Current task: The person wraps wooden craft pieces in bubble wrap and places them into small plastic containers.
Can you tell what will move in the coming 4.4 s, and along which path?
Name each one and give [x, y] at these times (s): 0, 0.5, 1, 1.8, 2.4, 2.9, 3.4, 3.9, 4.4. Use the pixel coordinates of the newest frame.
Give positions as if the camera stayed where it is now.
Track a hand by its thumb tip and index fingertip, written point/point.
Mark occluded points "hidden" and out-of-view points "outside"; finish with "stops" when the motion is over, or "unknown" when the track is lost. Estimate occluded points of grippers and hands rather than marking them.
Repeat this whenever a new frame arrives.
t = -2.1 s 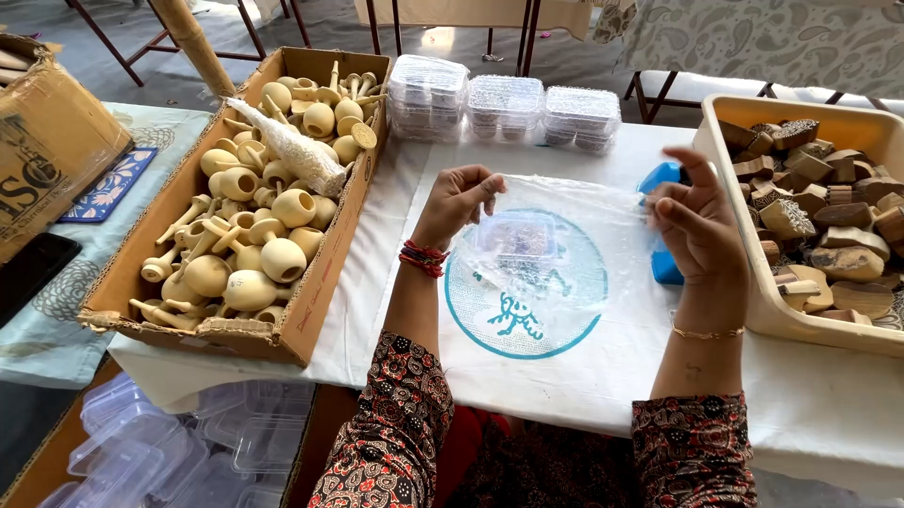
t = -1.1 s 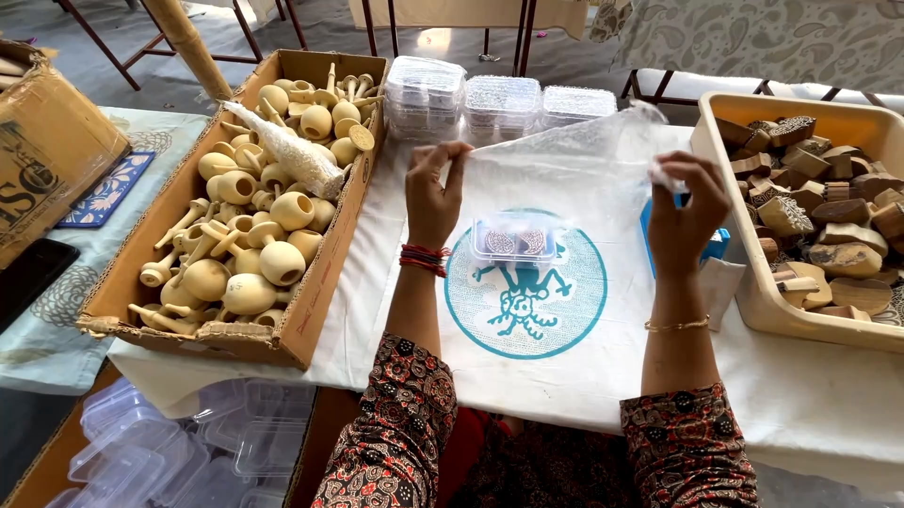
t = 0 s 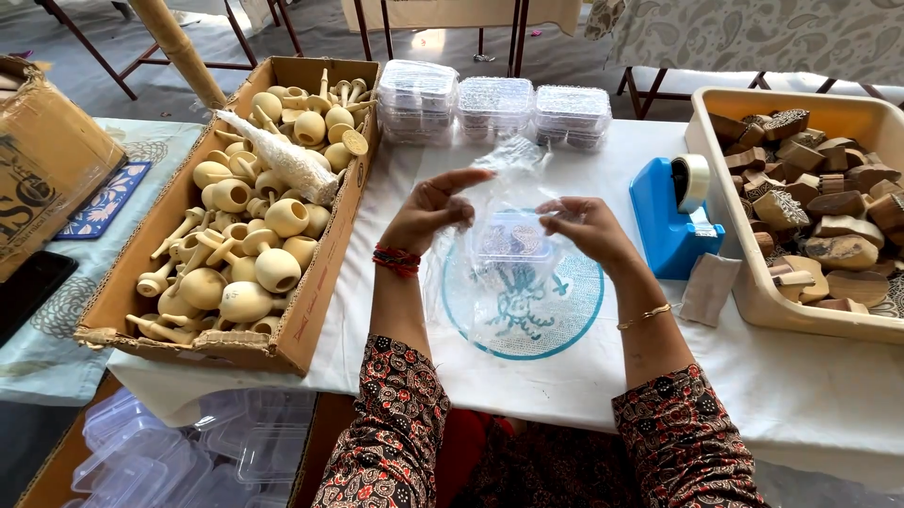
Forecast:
clear bubble wrap sheet: [506, 247] [519, 254] [521, 248] [504, 231] [511, 221] [502, 237] [504, 228] [487, 212] [494, 202]
left hand: [467, 212]/[482, 174] [486, 180]/[480, 145] [484, 176]/[479, 183] [459, 158]/[462, 161] [412, 158]/[415, 160] [509, 227]/[475, 172] [481, 239]/[440, 174] [541, 290]/[566, 211] [511, 199]/[522, 190]
right hand: [541, 222]/[537, 212] [568, 209]/[559, 203] [578, 218]/[574, 210] [536, 230]/[567, 196] [585, 190]/[583, 191] [589, 194]/[601, 166] [589, 207]/[596, 230] [581, 220]/[577, 182] [533, 264]/[546, 209]

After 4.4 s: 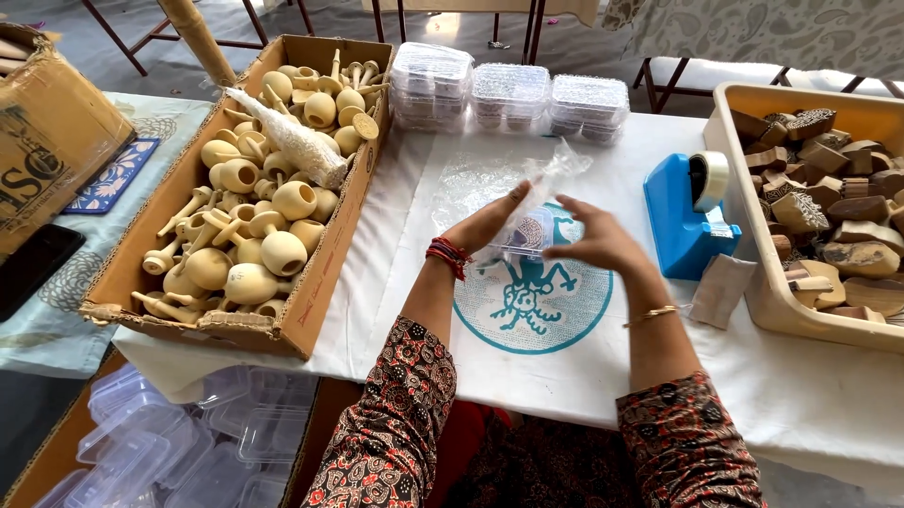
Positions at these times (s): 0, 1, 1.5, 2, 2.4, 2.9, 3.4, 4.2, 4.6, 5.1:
clear bubble wrap sheet: [508, 190] [534, 227] [542, 253] [542, 253] [540, 255] [539, 256] [545, 245] [536, 221] stops
small plastic container with wooden blocks: [520, 233] [674, 182] [554, 196] [539, 225] [541, 236] stops
left hand: [526, 189]/[537, 181] [530, 220]/[538, 196] [515, 223]/[504, 164] [518, 211]/[502, 202] [483, 214]/[470, 193] [476, 213]/[478, 189] [519, 207]/[514, 210] [499, 212]/[491, 215] [472, 240]/[475, 233] [471, 183]/[458, 187]
right hand: [544, 256]/[560, 200] [673, 232]/[718, 161] [596, 186]/[581, 192] [573, 206]/[571, 224] [562, 242]/[582, 211] [538, 273]/[554, 212] [538, 319]/[531, 292] [584, 240]/[585, 227] [587, 220]/[585, 214] [581, 223]/[582, 222]

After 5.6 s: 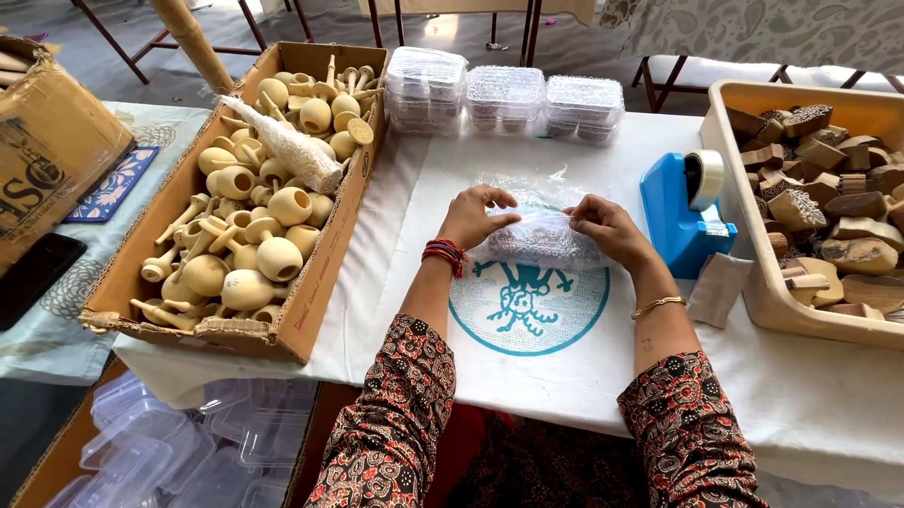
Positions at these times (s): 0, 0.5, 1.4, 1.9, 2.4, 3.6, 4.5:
clear bubble wrap sheet: [537, 229] [534, 230] [539, 228] [520, 224] [518, 222] [531, 239] [530, 238]
left hand: [519, 217]/[511, 204] [508, 202]/[507, 204] [514, 202]/[510, 205] [488, 176]/[482, 164] [514, 190]/[513, 167] [502, 263]/[522, 236] [507, 256]/[521, 252]
right hand: [572, 222]/[571, 221] [566, 226]/[566, 224] [624, 190]/[632, 178] [522, 237]/[522, 224] [527, 235]/[520, 227] [560, 256]/[548, 248] [550, 255]/[552, 244]

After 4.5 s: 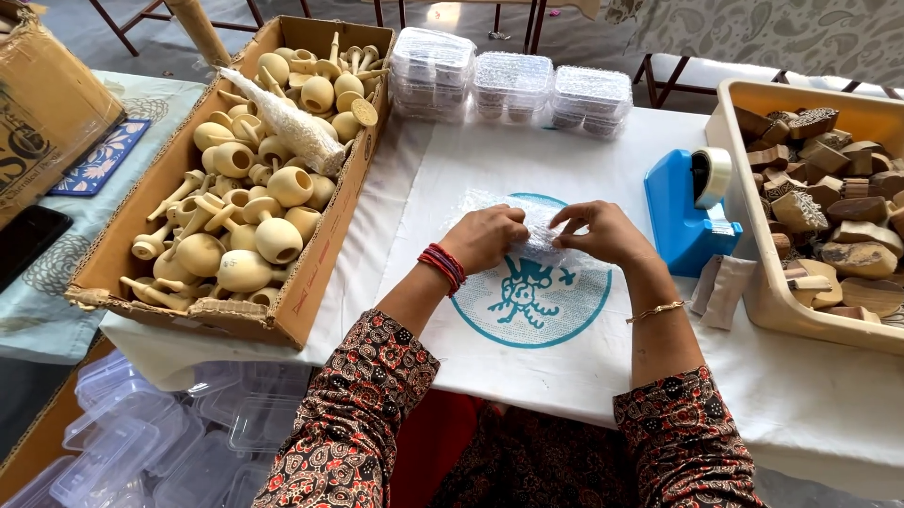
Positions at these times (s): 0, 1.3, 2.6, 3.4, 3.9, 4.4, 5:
clear bubble wrap sheet: [534, 229] [507, 228] [532, 179] [519, 213] [530, 216] [541, 219] [541, 218]
small plastic container with wooden blocks: [531, 230] [523, 229] [542, 190] [525, 223] [533, 227] [540, 227] [541, 229]
left hand: [510, 245]/[525, 241] [465, 207]/[473, 201] [495, 172]/[454, 141] [518, 197]/[516, 171] [517, 185]/[518, 165] [512, 195]/[502, 157] [525, 194]/[535, 191]
right hand: [553, 246]/[555, 236] [522, 272]/[502, 229] [515, 223]/[535, 176] [541, 193]/[547, 177] [527, 204]/[530, 185] [555, 197]/[551, 184] [585, 184]/[576, 182]

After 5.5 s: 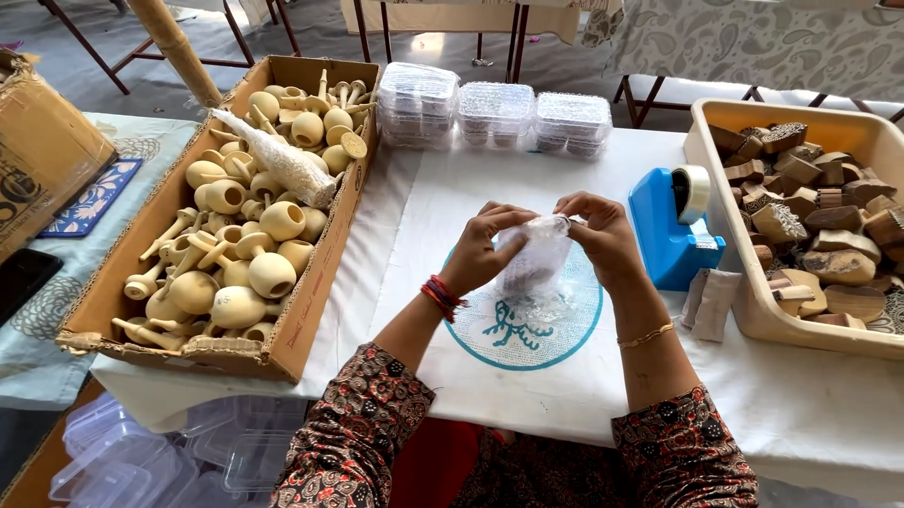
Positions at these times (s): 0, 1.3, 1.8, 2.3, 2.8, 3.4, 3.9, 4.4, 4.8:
strip of clear tape: hidden hidden hidden [701, 225] [706, 232] [619, 233] [538, 234] [536, 234] hidden
left hand: [529, 232]/[540, 217] [534, 245]/[512, 194] [545, 256]/[537, 232] [549, 260]/[541, 234] [550, 259]/[541, 233] [541, 248]/[526, 222] [534, 243]/[530, 208] stops
right hand: [554, 224]/[557, 222] [544, 240]/[566, 225] [689, 218]/[699, 220] [712, 227]/[718, 230] [716, 240]/[721, 241] [623, 224]/[643, 166] [537, 235]/[557, 200] [538, 234]/[560, 210] [535, 240]/[566, 216]

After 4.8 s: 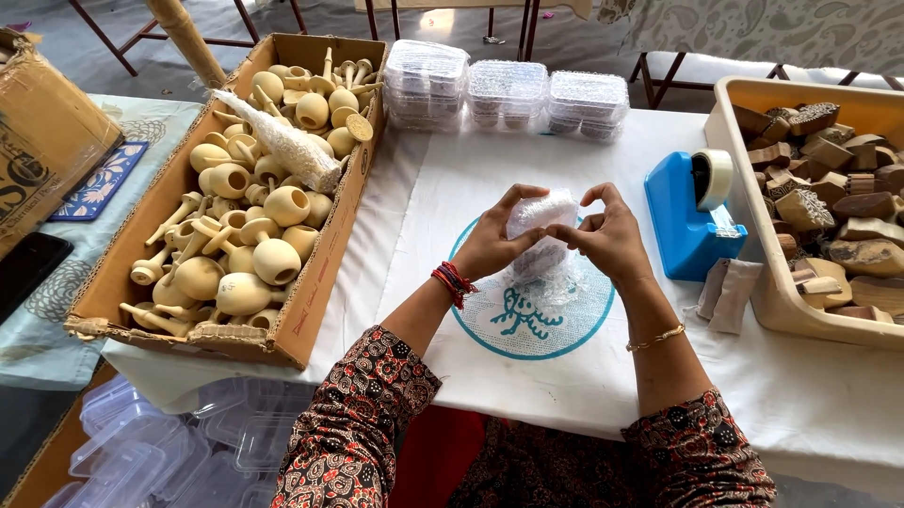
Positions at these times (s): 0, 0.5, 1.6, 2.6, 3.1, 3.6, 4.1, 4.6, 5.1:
clear bubble wrap sheet: [541, 237] [517, 214] [533, 187] [522, 211] [503, 217] [527, 215] [525, 217] [525, 228] [520, 241]
small plastic container with wooden blocks: [541, 234] [514, 205] [539, 211] [525, 234] [510, 232] [524, 233] [523, 237] [525, 242] [519, 247]
left hand: [547, 235]/[547, 197] [511, 200]/[495, 164] [489, 207]/[473, 150] [514, 217]/[475, 147] [416, 160]/[401, 125] [503, 203]/[492, 159] [517, 233]/[509, 174] [525, 218]/[500, 201] [512, 228]/[523, 195]
right hand: [549, 228]/[581, 204] [558, 217]/[579, 190] [556, 209]/[557, 182] [529, 246]/[524, 212] [517, 259]/[516, 217] [555, 228]/[542, 185] [561, 218]/[535, 194] [552, 221]/[532, 206] [545, 229]/[532, 211]

